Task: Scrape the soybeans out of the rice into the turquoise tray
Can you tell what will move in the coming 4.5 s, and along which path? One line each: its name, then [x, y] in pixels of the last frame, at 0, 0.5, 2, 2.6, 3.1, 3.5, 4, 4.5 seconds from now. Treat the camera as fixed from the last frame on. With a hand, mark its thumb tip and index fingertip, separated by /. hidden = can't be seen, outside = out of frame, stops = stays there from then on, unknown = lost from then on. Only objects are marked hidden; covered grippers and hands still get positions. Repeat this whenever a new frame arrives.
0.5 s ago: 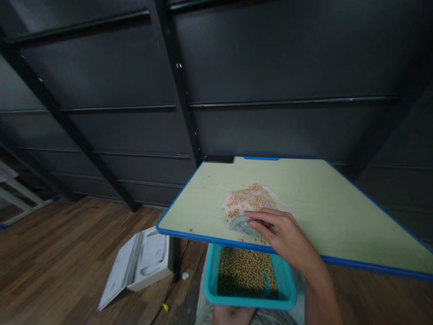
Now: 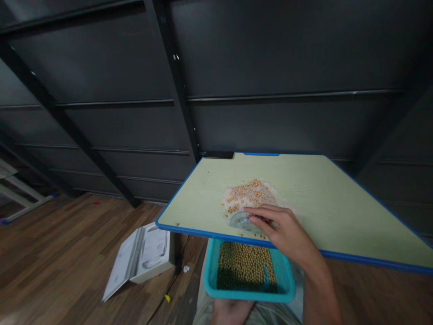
clear plastic protractor: [246, 220] [243, 222] [239, 221] [237, 220] [236, 221] [235, 224] [254, 212] [249, 218]
right hand: [253, 219]/[241, 209] [252, 220]/[241, 214] [248, 220]/[238, 213] [246, 220]/[237, 211] [245, 221]/[235, 213] [244, 223]/[233, 216] [264, 211]/[257, 205] [257, 216]/[249, 209]

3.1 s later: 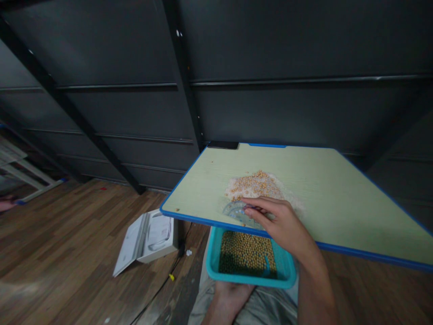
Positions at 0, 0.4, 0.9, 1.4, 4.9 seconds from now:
clear plastic protractor: [239, 211] [238, 214] [258, 203] [252, 208] [258, 207]
right hand: [248, 212]/[239, 203] [247, 214]/[236, 206] [268, 203]/[261, 196] [261, 207]/[253, 200] [267, 206]/[258, 202]

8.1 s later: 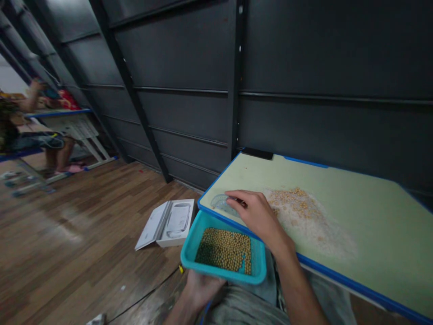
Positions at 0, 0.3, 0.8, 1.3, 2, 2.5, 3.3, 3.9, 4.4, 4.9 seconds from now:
turquoise plastic tray: [225, 247] [234, 252] [259, 270] [256, 267] [249, 261] stops
clear plastic protractor: [225, 203] [255, 198] [277, 202] [272, 206] [267, 208] [266, 211] [263, 213] [261, 215] stops
left hand: [213, 248]/[221, 235] [220, 251]/[229, 238] [240, 252]/[251, 247] [235, 247]/[249, 243] [229, 250]/[240, 242] [226, 249]/[240, 244] [224, 246]/[241, 242] [228, 248]/[241, 241] stops
right hand: [230, 202]/[222, 195] [264, 199]/[258, 192] [285, 203]/[277, 195] [281, 206]/[272, 198] [277, 209]/[270, 201] [274, 212]/[267, 204] [272, 212]/[265, 204] [271, 215]/[261, 208] stops

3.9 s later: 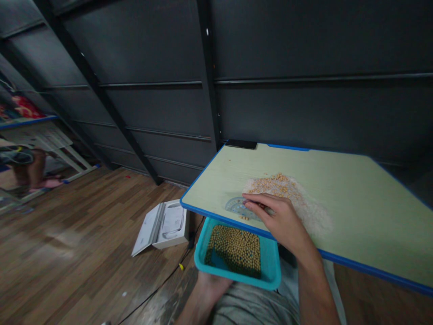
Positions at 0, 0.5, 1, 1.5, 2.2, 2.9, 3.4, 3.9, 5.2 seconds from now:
turquoise plastic tray: [238, 252] [239, 252] [239, 252] [238, 253] [238, 252] [236, 249] [234, 249] [232, 246] [226, 242]
clear plastic protractor: [240, 206] [239, 207] [238, 208] [237, 210] [245, 203] [246, 192] [238, 196] [232, 200] [215, 206]
left hand: [218, 242]/[229, 233] [219, 241]/[229, 232] [216, 240]/[230, 232] [218, 242]/[229, 232] [209, 239]/[230, 233] [214, 239]/[229, 233] [215, 239]/[229, 233] [214, 239]/[226, 231] [208, 236]/[222, 227]
right hand: [249, 205]/[240, 199] [248, 206]/[240, 200] [248, 207]/[239, 200] [247, 209]/[238, 202] [253, 202]/[246, 195] [253, 191]/[247, 185] [245, 194]/[240, 189] [240, 197]/[232, 193] [223, 201]/[213, 199]

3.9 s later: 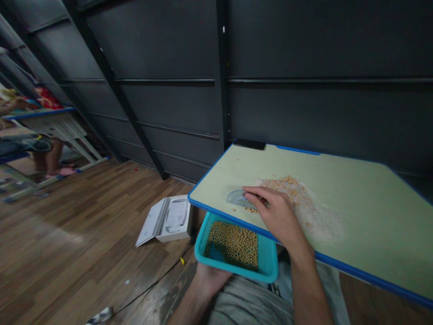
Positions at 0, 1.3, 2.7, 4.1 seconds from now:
clear plastic protractor: [240, 199] [223, 204] [247, 197] [242, 209]
right hand: [249, 196]/[240, 191] [232, 199]/[222, 197] [257, 197]/[251, 191] [251, 207]/[243, 202]

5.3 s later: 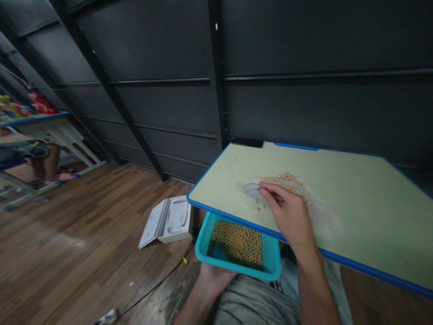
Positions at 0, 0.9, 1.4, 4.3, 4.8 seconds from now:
turquoise plastic tray: [238, 245] [239, 244] [239, 244] hidden [277, 261]
clear plastic protractor: [256, 191] [245, 202] [244, 204] [306, 198] [306, 199]
right hand: [264, 191]/[258, 185] [254, 199]/[248, 194] [252, 202]/[246, 197] [320, 200]/[320, 196] [320, 201]/[321, 196]

